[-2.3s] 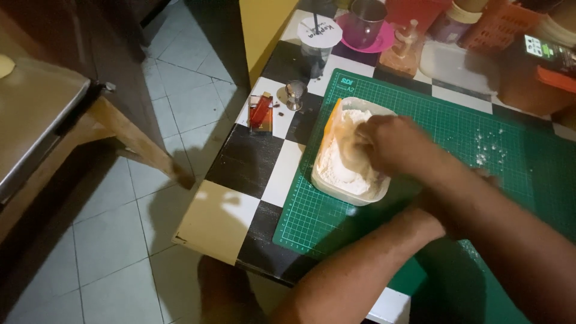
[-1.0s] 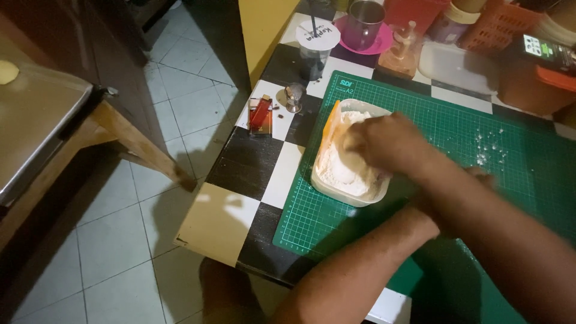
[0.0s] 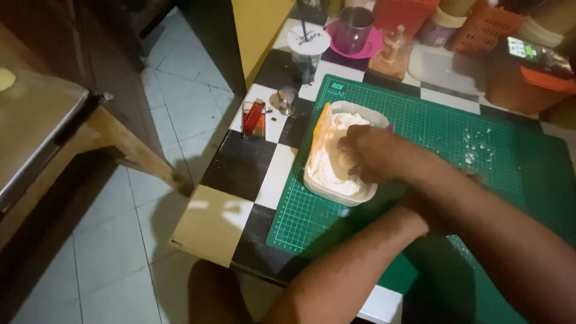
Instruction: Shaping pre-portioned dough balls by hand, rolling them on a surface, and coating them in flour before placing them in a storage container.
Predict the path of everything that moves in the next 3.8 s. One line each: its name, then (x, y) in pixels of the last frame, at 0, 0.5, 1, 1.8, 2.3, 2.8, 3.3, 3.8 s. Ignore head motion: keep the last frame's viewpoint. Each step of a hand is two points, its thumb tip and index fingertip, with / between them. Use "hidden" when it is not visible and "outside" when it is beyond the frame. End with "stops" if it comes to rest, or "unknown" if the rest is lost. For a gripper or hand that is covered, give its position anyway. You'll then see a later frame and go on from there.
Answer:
plastic flour tub with orange scraper: (346, 155) (346, 155) (344, 154) outside outside outside outside outside
dough ball: (343, 156) (346, 143) (344, 136) outside hidden outside outside outside
left hand: (461, 230)/(448, 219) (469, 239)/(455, 227) (311, 163)/(295, 167) outside outside outside outside outside
right hand: (352, 171)/(342, 147) (347, 150)/(353, 144) (347, 147)/(342, 139) outside unknown

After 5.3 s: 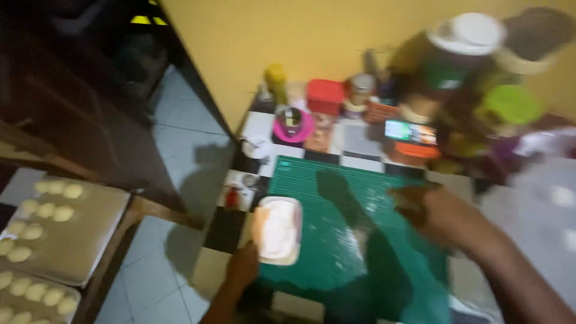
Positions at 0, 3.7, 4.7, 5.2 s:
plastic flour tub with orange scraper: (278, 230) (287, 215) stops
dough ball: hidden (131, 200) (357, 238) (360, 239)
left hand: (253, 255)/(254, 257) (139, 201)/(132, 190) (353, 241)/(349, 228) (354, 252)/(357, 235)
right hand: (400, 213)/(390, 195) (285, 198)/(282, 192) (358, 248)/(362, 234) (362, 243)/(367, 230)

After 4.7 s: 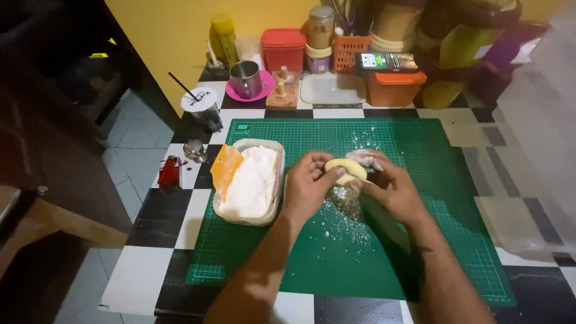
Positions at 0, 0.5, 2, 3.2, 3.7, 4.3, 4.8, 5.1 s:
dough ball: (346, 169) (351, 170) (349, 170) (347, 175) (350, 181) (351, 180) (347, 174) (351, 186)
left hand: (341, 173)/(332, 158) (344, 186)/(344, 163) (344, 184)/(342, 155) (345, 180)/(354, 171) (349, 178)/(356, 169) (347, 178)/(352, 168) (350, 183)/(345, 162) (342, 177)/(357, 175)
right hand: (350, 186)/(352, 162) (354, 180)/(358, 157) (352, 181)/(361, 166) (360, 171)/(350, 180) (357, 171)/(350, 167) (356, 171)/(342, 159) (349, 176)/(351, 144) (355, 176)/(343, 172)

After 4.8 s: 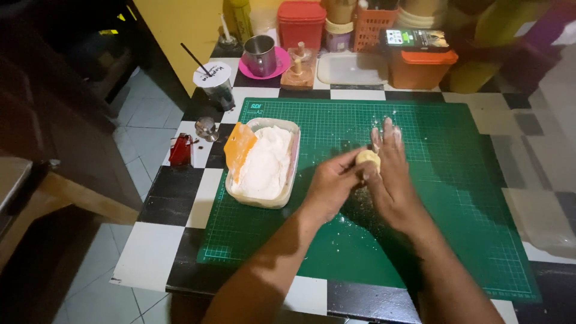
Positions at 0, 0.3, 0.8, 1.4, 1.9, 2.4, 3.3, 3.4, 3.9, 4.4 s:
dough ball: (368, 161) (372, 174) (363, 160) (369, 159) (369, 160) (369, 167) (364, 159) (367, 170) (370, 162) (368, 160)
left hand: (372, 170)/(366, 149) (363, 164)/(378, 163) (366, 161)/(364, 144) (372, 168)/(369, 147) (366, 163)/(370, 146) (368, 163)/(374, 150) (368, 157)/(371, 143) (369, 152)/(382, 145) (368, 156)/(381, 140) (369, 168)/(371, 141)
right hand: (372, 163)/(374, 129) (377, 164)/(364, 159) (365, 167)/(362, 136) (377, 161)/(366, 135) (389, 165)/(379, 131) (370, 165)/(367, 147) (372, 162)/(361, 143) (377, 161)/(366, 157) (378, 160)/(381, 162) (377, 159)/(382, 158)

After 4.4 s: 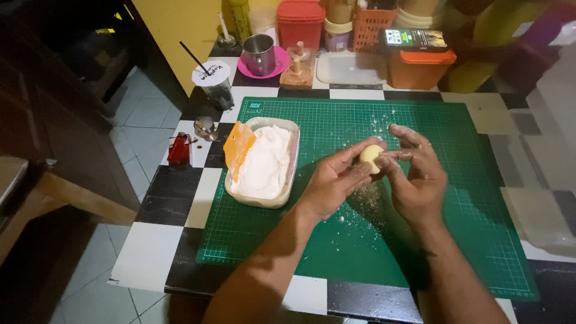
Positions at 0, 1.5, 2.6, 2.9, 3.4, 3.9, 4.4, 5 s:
dough ball: (372, 158) (373, 159) (409, 191) (411, 197) (417, 193) hidden hidden (409, 195)
left hand: (373, 167)/(375, 139) (367, 152)/(379, 151) (337, 140)/(339, 133) (331, 136)/(334, 131) (330, 137)/(334, 133) (335, 139)/(339, 135) (337, 141)/(348, 135) (355, 155)/(358, 158)
right hand: (380, 158)/(386, 157) (370, 174)/(390, 128) (425, 186)/(435, 157) (403, 200)/(410, 173) (407, 167)/(417, 151) (389, 168)/(392, 152) (390, 203)/(393, 183) (398, 168)/(403, 154)

